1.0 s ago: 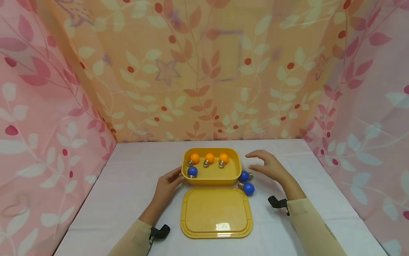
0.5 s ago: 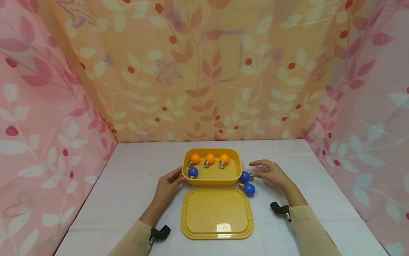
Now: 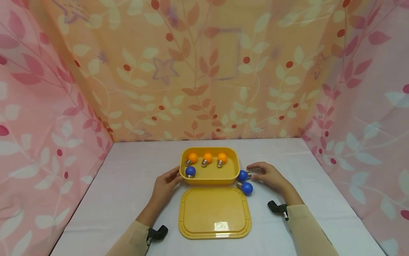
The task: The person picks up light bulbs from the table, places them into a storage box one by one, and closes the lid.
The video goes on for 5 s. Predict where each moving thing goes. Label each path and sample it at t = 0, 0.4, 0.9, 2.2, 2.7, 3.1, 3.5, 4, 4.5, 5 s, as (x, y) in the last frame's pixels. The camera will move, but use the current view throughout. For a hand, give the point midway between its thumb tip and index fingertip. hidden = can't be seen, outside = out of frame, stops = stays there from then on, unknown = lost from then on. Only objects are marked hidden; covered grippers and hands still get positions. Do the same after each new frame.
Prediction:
blue light bulb: (243, 176) (243, 176) (244, 174) (220, 157) (209, 166) (206, 170) (206, 175) (210, 171) stops
right hand: (249, 174) (247, 175) (249, 174) (224, 152) (211, 159) (206, 164) (207, 169) (208, 168) (221, 165) (245, 179)

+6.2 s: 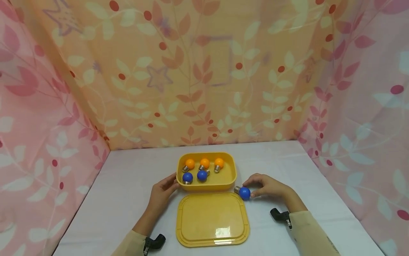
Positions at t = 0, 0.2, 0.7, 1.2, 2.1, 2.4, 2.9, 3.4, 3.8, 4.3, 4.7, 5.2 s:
blue light bulb: (243, 192) (244, 193) (246, 192) (254, 176) (230, 161) (225, 164) (219, 170) (222, 176) (226, 180) stops
right hand: (246, 192) (246, 193) (248, 192) (257, 178) (230, 162) (225, 164) (218, 171) (221, 176) (220, 173) (224, 170) (232, 168) (243, 174)

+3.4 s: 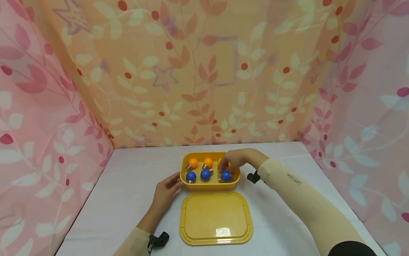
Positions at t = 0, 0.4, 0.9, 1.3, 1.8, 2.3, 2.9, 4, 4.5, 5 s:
yellow plastic lid: (216, 218) (216, 218) (216, 218) (216, 218) (216, 218) (216, 218) (216, 218) (216, 219) (215, 214) (215, 209)
left hand: (181, 178) (181, 178) (181, 178) (181, 178) (181, 177) (181, 183) (181, 207) (183, 217) (181, 211) (180, 204)
right hand: (224, 175) (224, 172) (228, 170) (235, 168) (247, 174) (254, 183) (251, 200) (246, 213) (246, 210) (247, 204)

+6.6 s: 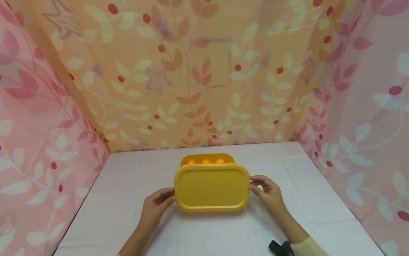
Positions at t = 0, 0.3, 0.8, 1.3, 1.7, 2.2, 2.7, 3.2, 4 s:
yellow plastic lid: (212, 187) (212, 183) (211, 175) (209, 173) (210, 171) stops
left hand: (174, 195) (174, 190) (174, 183) (173, 182) (174, 179) (176, 175) stops
right hand: (250, 184) (250, 177) (246, 174) (245, 177) (243, 174) (241, 172) (239, 172) stops

